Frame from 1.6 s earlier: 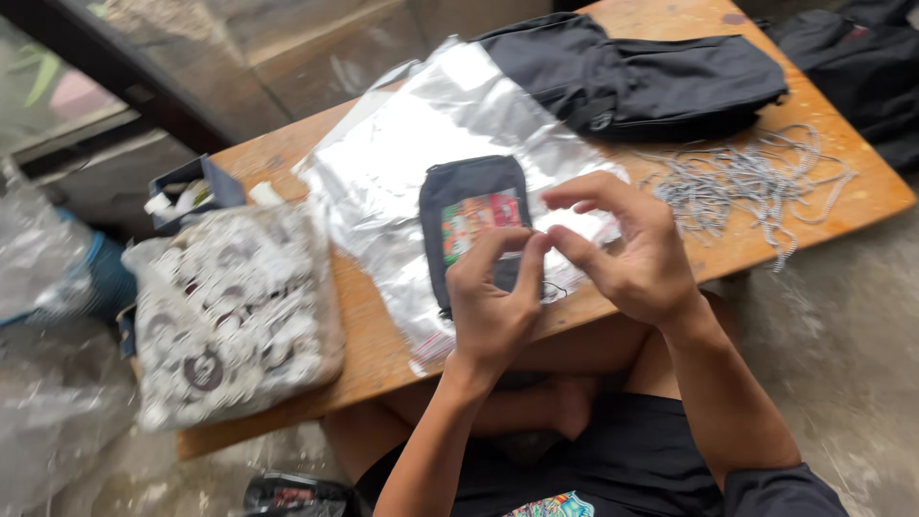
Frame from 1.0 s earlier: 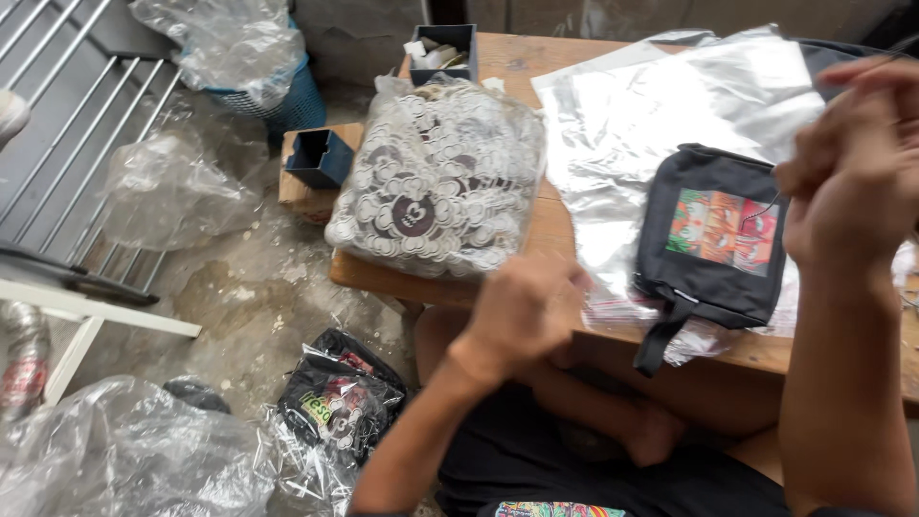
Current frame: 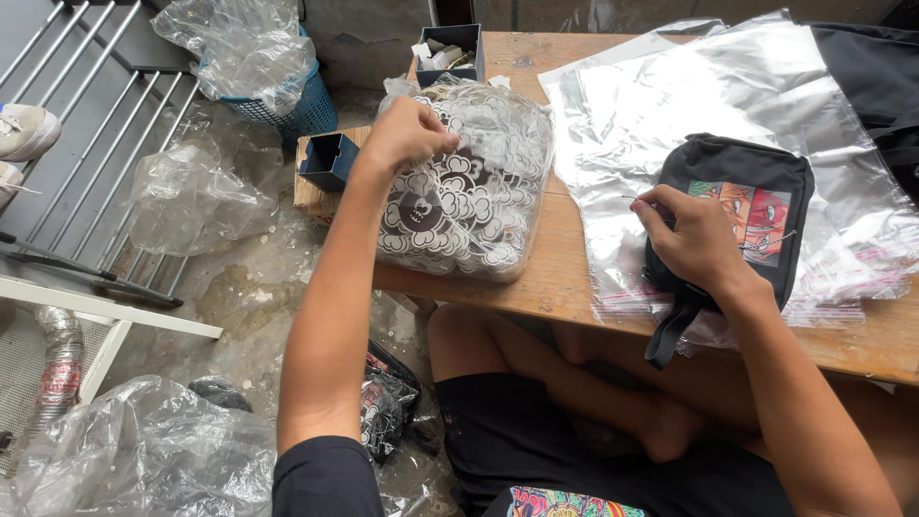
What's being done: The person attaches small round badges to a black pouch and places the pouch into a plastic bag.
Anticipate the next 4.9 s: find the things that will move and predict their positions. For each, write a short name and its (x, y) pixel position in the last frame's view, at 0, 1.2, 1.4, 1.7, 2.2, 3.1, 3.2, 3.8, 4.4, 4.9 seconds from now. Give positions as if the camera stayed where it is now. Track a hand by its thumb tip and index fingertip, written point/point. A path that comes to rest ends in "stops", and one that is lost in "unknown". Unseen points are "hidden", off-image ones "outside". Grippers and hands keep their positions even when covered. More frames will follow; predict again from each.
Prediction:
skull-and-crossbones tag: hidden (697, 258) (758, 311) (859, 331) (860, 343) (818, 380) (809, 384) (880, 350) outside (915, 376)
black-and-white twisted string: (636, 207) hidden hidden (865, 331) hidden hidden hidden (903, 364) outside outside
left hand: (456, 147)/(449, 149) (646, 278)/(636, 282) (702, 343)/(689, 343) (794, 360)/(792, 360) (816, 370)/(808, 371) (798, 377)/(795, 387) (794, 335)/(803, 367) (873, 333)/(865, 340) (901, 318)/(881, 332) outside/(917, 347)
right hand: (642, 207)/(638, 205) (759, 264)/(756, 249) (810, 324)/(794, 328) (869, 347)/(866, 382) (879, 352)/(877, 383) (827, 376)/(834, 363) (824, 384)/(825, 370) (916, 398)/(913, 377) outside outside

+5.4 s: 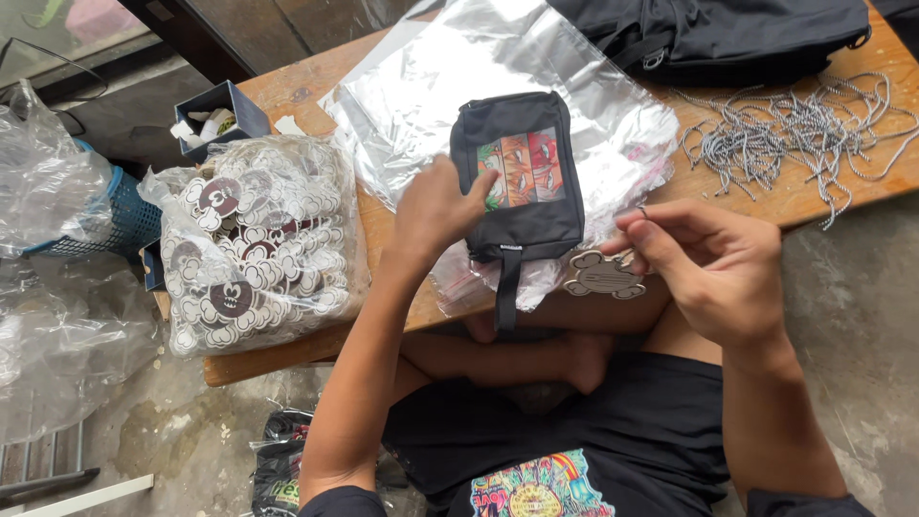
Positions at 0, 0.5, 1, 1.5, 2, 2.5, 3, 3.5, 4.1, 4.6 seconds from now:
black pouch with colorful print: (518, 175) (517, 160) (449, 110) stops
skull-and-crossbones tag: (605, 274) (630, 245) (610, 228) (593, 242) (571, 233) (537, 221) (534, 209) (515, 177) (509, 177) (506, 174)
black-and-white twisted string: (632, 230) (666, 201) (598, 200) (530, 196) (516, 195) (501, 191) (496, 173) (484, 147) (485, 145) (489, 136)
left hand: (495, 173)/(454, 185) (476, 145)/(459, 163) (458, 181)/(464, 176) (520, 195)/(511, 206) (498, 199)/(506, 179) (474, 187)/(479, 184) (485, 158)/(488, 155) (474, 132)/(478, 125) (474, 137)/(475, 132) (479, 138)/(479, 124)
right hand: (632, 226)/(624, 224) (671, 195)/(660, 196) (601, 184)/(595, 193) (539, 196)/(533, 204) (520, 193)/(508, 196) (554, 198)/(516, 177) (553, 186)/(505, 166) (521, 150)/(493, 148) (512, 146)/(496, 141) (503, 113)/(495, 106)

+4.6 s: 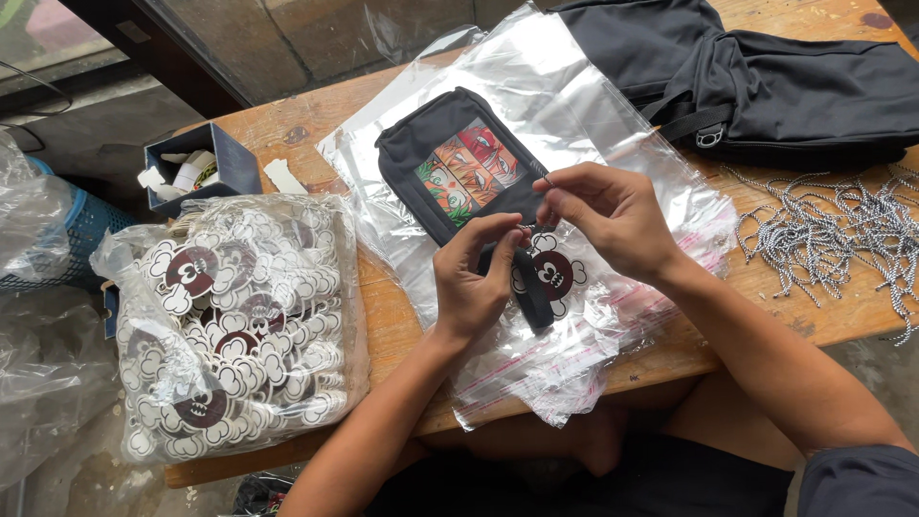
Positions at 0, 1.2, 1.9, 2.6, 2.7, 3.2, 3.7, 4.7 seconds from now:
black-and-white twisted string: (530, 227) (511, 226) (515, 243) (528, 242) (531, 243) (533, 237) (526, 238) (523, 244)
left hand: (520, 230)/(522, 217) (512, 232)/(512, 229) (507, 231)/(518, 217) (519, 239)/(523, 248) (524, 236)/(533, 244) (528, 242)/(535, 245) (518, 238)/(522, 238) (509, 238)/(515, 244)
right hand: (547, 197)/(537, 188) (522, 230)/(518, 224) (529, 219)/(525, 227) (541, 240)/(547, 242) (536, 248)/(539, 251) (541, 239)/(537, 247) (529, 239)/(527, 241) (530, 238)/(529, 238)

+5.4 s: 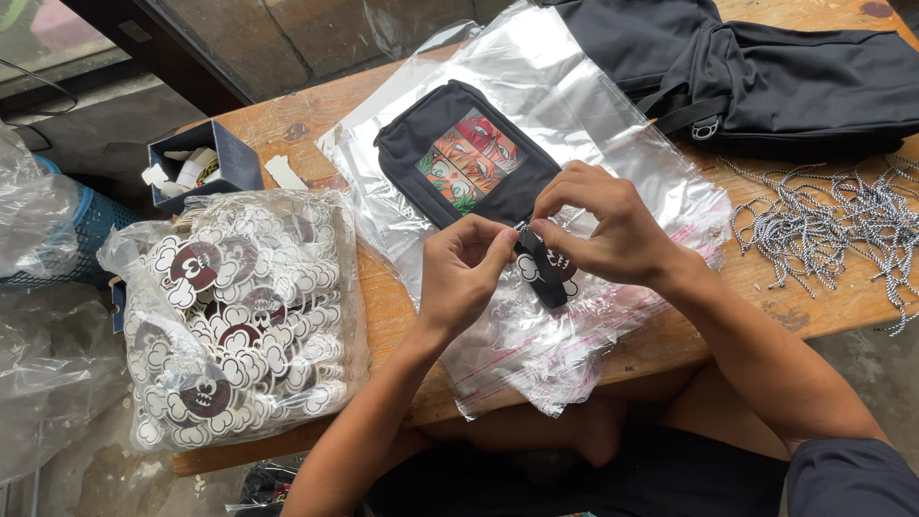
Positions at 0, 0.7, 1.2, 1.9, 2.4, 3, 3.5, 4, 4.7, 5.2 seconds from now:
black pouch with colorful print: (467, 162) (467, 162) (467, 162) (467, 162) (467, 162) (467, 162) (467, 162) (467, 162) (477, 179) (488, 172)
skull-and-crossbones tag: (553, 261) (550, 263) (566, 200) (460, 185) (460, 185) (460, 185) (460, 185) (460, 185) (460, 185) (476, 184)
black-and-white twisted string: (523, 230) (517, 227) (526, 224) (494, 224) (494, 224) (494, 224) (494, 224) (494, 224) (494, 224) (507, 224)
green trésor sticker: hidden hidden hidden hidden hidden hidden hidden (114, 127) (433, 129) (458, 126)
left hand: (513, 232)/(517, 233) (508, 230)/(512, 231) (566, 278)/(520, 242) (444, 243)/(430, 254) (119, 175)/(115, 178) (120, 216)/(112, 191) (124, 219)/(120, 193) (110, 205)/(104, 188) (409, 167)/(376, 152) (433, 168)/(383, 152)
right hand: (532, 220)/(532, 225) (551, 250)/(556, 227) (577, 205)/(573, 151) (377, 144)/(377, 134) (167, 157)/(166, 158) (174, 201)/(184, 194) (157, 156)/(187, 175) (103, 93)/(108, 101) (465, 116)/(471, 115) (450, 139)/(499, 132)

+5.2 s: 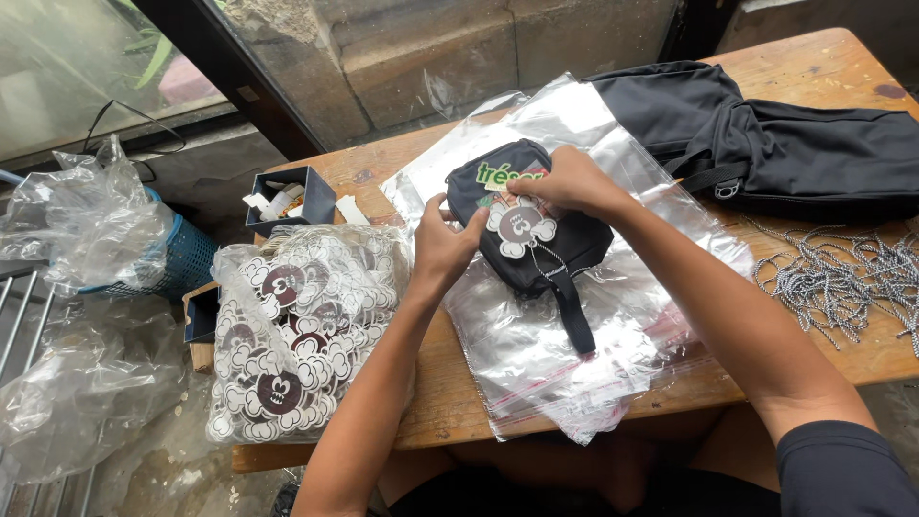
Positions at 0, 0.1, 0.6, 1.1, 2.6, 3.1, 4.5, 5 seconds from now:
black pouch with colorful print: (528, 217) (530, 210) (575, 240) (614, 292) (757, 357) (734, 359) (754, 390) (757, 377)
skull-and-crossbones tag: (520, 225) (525, 216) (572, 248) (619, 301) (766, 375) (747, 379) (763, 404) (767, 391)
black-and-white twisted string: (546, 261) (552, 255) (585, 313) (638, 364) (800, 455) (782, 460) (810, 484) (815, 472)
green trésor sticker: (507, 177) (509, 165) (577, 191) (623, 248) (773, 311) (743, 316) (754, 336) (756, 322)
clear plastic bag with pink seal strip: (564, 258) (564, 258) (564, 258) (564, 258) (546, 237) (549, 235) (550, 242) (543, 235)
left hand: (485, 210)/(441, 196) (485, 202)/(439, 182) (584, 246)/(563, 236) (643, 302)/(603, 284) (594, 322)/(581, 316) (577, 313)/(581, 319) (559, 309)/(557, 319) (597, 317)/(569, 305)
right hand: (501, 187)/(541, 183) (504, 185)/(544, 187) (570, 205)/(576, 205) (630, 306)/(644, 292) (805, 387)/(792, 348) (781, 388)/(769, 346) (799, 409)/(787, 372) (800, 395)/(788, 360)

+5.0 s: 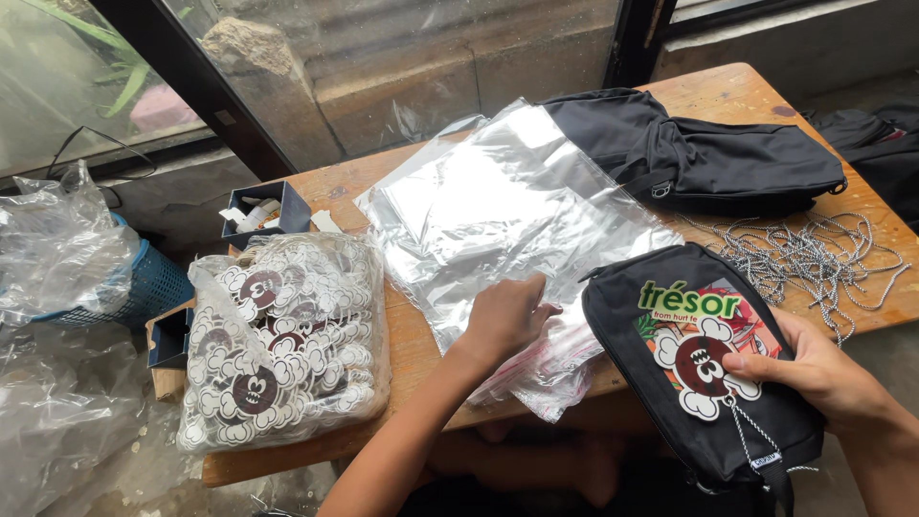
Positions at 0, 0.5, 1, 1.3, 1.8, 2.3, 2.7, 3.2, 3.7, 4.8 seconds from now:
black pouch with colorful print: (701, 362) (671, 338) (659, 352) (658, 350) (682, 354) (632, 398) (619, 407) (620, 361) (594, 355) (559, 333)
skull-and-crossbones tag: (705, 366) (673, 341) (654, 353) (652, 355) (684, 360) (643, 404) (629, 411) (619, 359) (594, 353) (538, 325)
black-and-white twisted string: (751, 435) (719, 406) (695, 407) (691, 407) (733, 428) (702, 459) (693, 454) (673, 408) (646, 401) (576, 369)
green trésor sticker: (689, 304) (654, 285) (636, 307) (636, 308) (664, 303) (607, 347) (584, 365) (589, 315) (564, 307) (525, 289)
left hand: (555, 311)/(530, 301) (535, 320)/(528, 313) (546, 331)/(530, 316) (533, 306)/(524, 316) (512, 317)/(509, 317) (528, 319)/(516, 303) (538, 306)/(519, 304) (501, 329)/(490, 312) (472, 285)/(463, 284) (502, 274)/(493, 277)
right hand: (729, 363)/(719, 336) (694, 336)/(686, 308) (666, 349)/(667, 334) (664, 352)/(663, 335) (704, 357)/(694, 331) (645, 397)/(628, 363) (629, 404)/(608, 374) (629, 355)/(621, 339) (605, 347)/(598, 328) (548, 324)/(542, 304)

